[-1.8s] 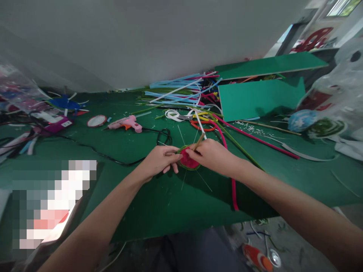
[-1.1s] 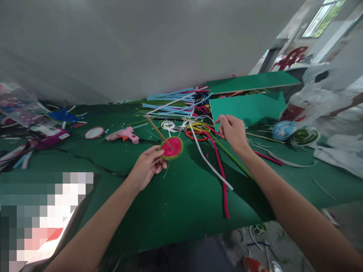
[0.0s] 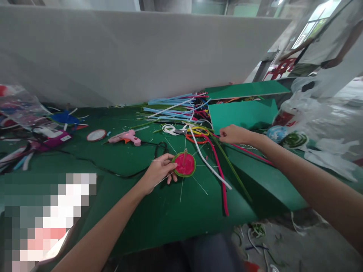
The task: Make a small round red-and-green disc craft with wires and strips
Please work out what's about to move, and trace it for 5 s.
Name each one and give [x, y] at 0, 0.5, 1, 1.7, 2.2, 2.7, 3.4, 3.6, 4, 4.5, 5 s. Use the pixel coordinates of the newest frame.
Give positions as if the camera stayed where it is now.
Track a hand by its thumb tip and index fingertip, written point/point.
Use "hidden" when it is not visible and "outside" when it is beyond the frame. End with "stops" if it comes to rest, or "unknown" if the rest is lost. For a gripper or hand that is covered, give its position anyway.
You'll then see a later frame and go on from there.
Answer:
right hand: [221, 138]/[224, 141] [214, 121]/[214, 122] [205, 156]/[210, 153] [198, 166]/[198, 168] [196, 163]/[197, 166] [194, 163]/[191, 165] stops

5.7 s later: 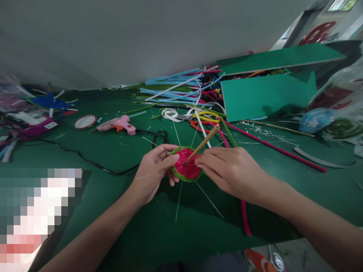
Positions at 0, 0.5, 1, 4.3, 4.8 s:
red-and-green disc craft with wire spokes and wooden stick: [187, 164] [186, 164] [186, 161] [200, 180] [200, 180]

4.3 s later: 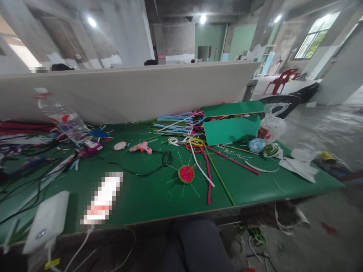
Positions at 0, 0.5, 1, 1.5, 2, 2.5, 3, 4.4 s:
red-and-green disc craft with wire spokes and wooden stick: [186, 175] [186, 175] [186, 175] [186, 175] [195, 170] [191, 169] [187, 166] [187, 167]

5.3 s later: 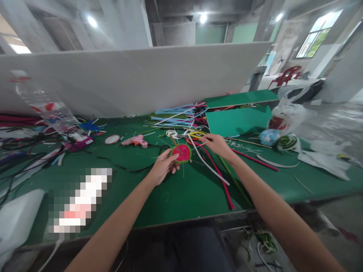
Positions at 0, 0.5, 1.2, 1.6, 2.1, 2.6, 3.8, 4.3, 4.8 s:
red-and-green disc craft with wire spokes and wooden stick: [181, 153] [181, 155] [182, 158] [182, 158] [183, 158] [183, 159] [188, 136] [193, 144] [198, 147]
left hand: [181, 155]/[180, 153] [183, 155]/[183, 151] [181, 157]/[180, 153] [181, 158]/[180, 153] [186, 162]/[184, 155] [186, 164]/[186, 156] [181, 155]/[183, 156] [180, 155]/[183, 157] [183, 158]/[187, 158]
right hand: [201, 141]/[200, 144] [188, 156]/[191, 161] [186, 158]/[190, 161] [187, 158]/[190, 161] [187, 158]/[186, 159] [188, 159]/[185, 161] [208, 134]/[207, 119] [201, 134]/[195, 124] [196, 140]/[185, 131]

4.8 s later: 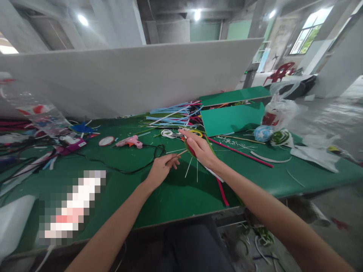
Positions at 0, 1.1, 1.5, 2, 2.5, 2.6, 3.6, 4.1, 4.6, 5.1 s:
red-and-green disc craft with wire spokes and wooden stick: [191, 147] [190, 151] [192, 149] [192, 152] [191, 146] [189, 143] [180, 136] [191, 149] [191, 152] [192, 147]
left hand: [176, 158]/[181, 158] [179, 160]/[182, 162] [178, 159]/[183, 158] [177, 161]/[183, 166] [177, 160]/[181, 164] [176, 159]/[180, 162] [171, 153]/[175, 155] [179, 160]/[183, 165] [178, 160]/[181, 166] [175, 160]/[179, 157]
right hand: [188, 139]/[177, 131] [186, 141]/[175, 134] [199, 131]/[184, 127] [186, 142]/[175, 138] [190, 139]/[180, 132] [193, 137]/[186, 133] [219, 117]/[217, 124] [188, 140]/[177, 137] [187, 142]/[176, 138] [189, 133]/[180, 133]

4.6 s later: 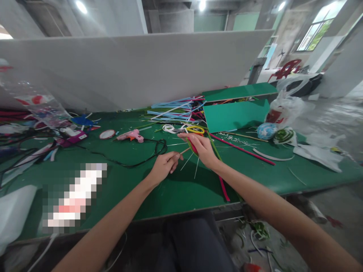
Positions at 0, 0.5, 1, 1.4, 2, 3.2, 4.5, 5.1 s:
red-and-green disc craft with wire spokes and wooden stick: [193, 147] [194, 142] [193, 143] [193, 143] [193, 140] [178, 136] [154, 131] [167, 135]
yellow-handled scissors: [192, 129] [192, 129] [192, 129] [192, 129] [192, 129] [192, 129] [191, 130] [194, 118]
left hand: [179, 154]/[182, 161] [177, 154]/[180, 152] [178, 155]/[182, 154] [178, 155]/[182, 154] [177, 155]/[181, 151] [164, 143]/[168, 140] [151, 137]/[152, 137] [162, 143]/[161, 143]
right hand: [190, 136]/[179, 132] [192, 128]/[182, 128] [190, 131]/[180, 131] [191, 131]/[182, 133] [195, 126]/[188, 130] [188, 136]/[185, 139] [203, 130]/[197, 126] [197, 124]/[190, 117]

